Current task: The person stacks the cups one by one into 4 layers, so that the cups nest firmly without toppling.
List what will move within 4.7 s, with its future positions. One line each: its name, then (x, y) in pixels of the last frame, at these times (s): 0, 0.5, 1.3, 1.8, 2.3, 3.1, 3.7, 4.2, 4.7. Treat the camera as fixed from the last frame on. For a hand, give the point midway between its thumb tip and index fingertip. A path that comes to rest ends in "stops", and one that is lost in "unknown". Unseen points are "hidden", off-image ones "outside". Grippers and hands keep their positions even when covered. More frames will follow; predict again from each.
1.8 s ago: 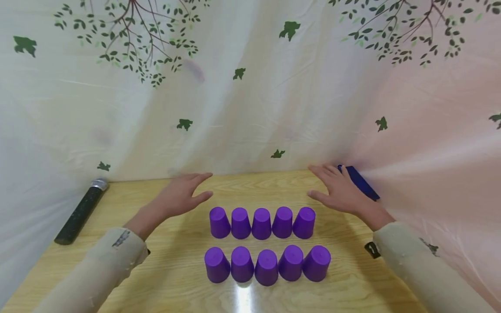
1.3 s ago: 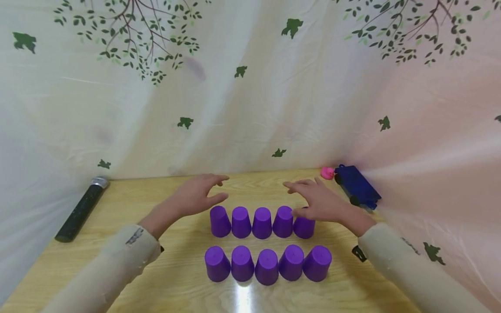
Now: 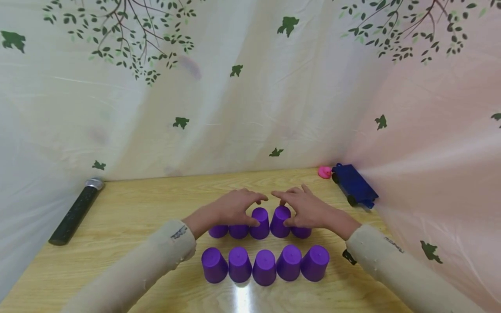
purple plastic cup: (260, 223) (259, 223) (260, 223) (260, 223) (260, 223) (247, 196) stops
purple plastic cup: (280, 222) (280, 221) (280, 215) (279, 211) (279, 207) (280, 201) (277, 201) stops
left hand: (264, 211) (264, 213) (265, 214) (266, 213) (267, 212) (254, 185) stops
right hand: (278, 208) (278, 206) (278, 199) (277, 195) (277, 191) (278, 186) (275, 187) (276, 186) (272, 186)

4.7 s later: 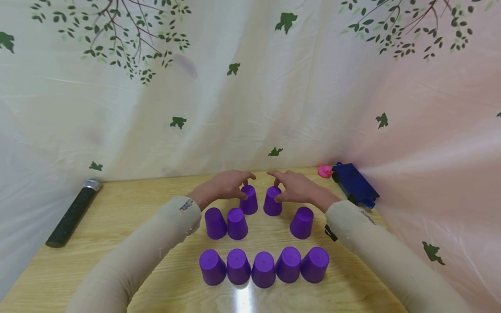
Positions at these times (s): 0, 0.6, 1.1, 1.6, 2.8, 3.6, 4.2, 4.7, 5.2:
left hand: (252, 188) (255, 190) (255, 191) (255, 193) (239, 187) (216, 208) (225, 214) (234, 216) (234, 217)
right hand: (271, 186) (269, 186) (269, 187) (269, 188) (286, 188) (310, 207) (306, 214) stops

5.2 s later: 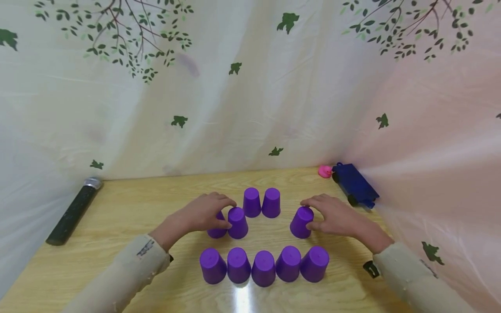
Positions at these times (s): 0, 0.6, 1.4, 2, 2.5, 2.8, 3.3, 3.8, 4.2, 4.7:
purple plastic cup: (237, 223) (237, 223) (236, 213) (229, 202) stops
purple plastic cup: (301, 223) (301, 222) (300, 218) (297, 211) (296, 207) (295, 206) (293, 205) stops
left hand: (234, 216) (240, 212) (239, 201) (232, 191) stops
right hand: (305, 215) (303, 214) (302, 208) (299, 200) (296, 196) (295, 195) (294, 193) stops

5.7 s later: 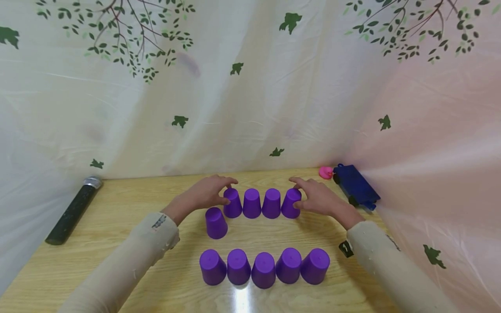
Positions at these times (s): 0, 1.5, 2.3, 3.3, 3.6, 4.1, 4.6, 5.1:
left hand: (235, 193) (234, 191) (222, 199) (216, 218) (214, 220) (214, 221) stops
right hand: (292, 192) (293, 190) (302, 196) (312, 253) (312, 254) (314, 252) (311, 250) (311, 248)

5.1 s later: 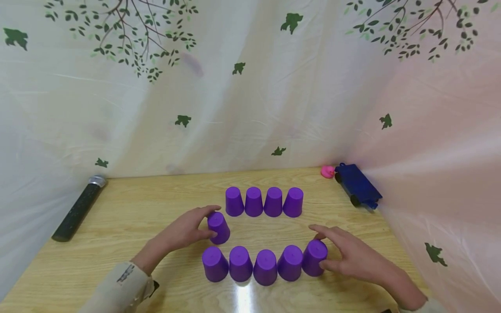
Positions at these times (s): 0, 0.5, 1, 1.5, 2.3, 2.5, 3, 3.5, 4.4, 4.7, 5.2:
purple plastic cup: (218, 228) (220, 228) (220, 228) (219, 227) (217, 213) (219, 206) (228, 196) (234, 186) (239, 179) stops
purple plastic cup: (315, 258) (315, 257) (314, 256) (314, 254) (306, 218) (303, 211) (297, 195) (293, 186) (289, 179) stops
left hand: (220, 221) (221, 221) (222, 220) (221, 218) (218, 205) (221, 199) (230, 189) (237, 180) (242, 172) stops
right hand: (313, 245) (313, 244) (312, 244) (313, 240) (309, 203) (307, 195) (300, 179) (295, 170) (292, 163) (290, 164) (288, 166)

